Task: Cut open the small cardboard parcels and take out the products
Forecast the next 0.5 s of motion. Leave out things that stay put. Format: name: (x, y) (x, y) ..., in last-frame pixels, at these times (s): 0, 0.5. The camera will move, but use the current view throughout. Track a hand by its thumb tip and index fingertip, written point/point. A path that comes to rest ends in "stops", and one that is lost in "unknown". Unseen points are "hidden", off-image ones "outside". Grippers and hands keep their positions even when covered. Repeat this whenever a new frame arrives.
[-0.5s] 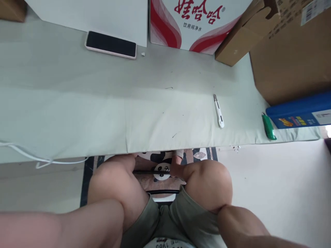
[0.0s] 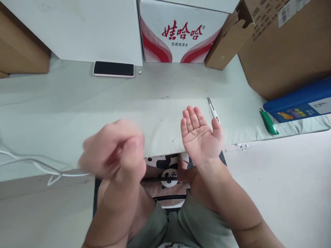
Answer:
left hand: (135, 131)/(140, 143) (125, 117)/(124, 128)
right hand: (211, 112)/(196, 108) (156, 125)/(163, 142)

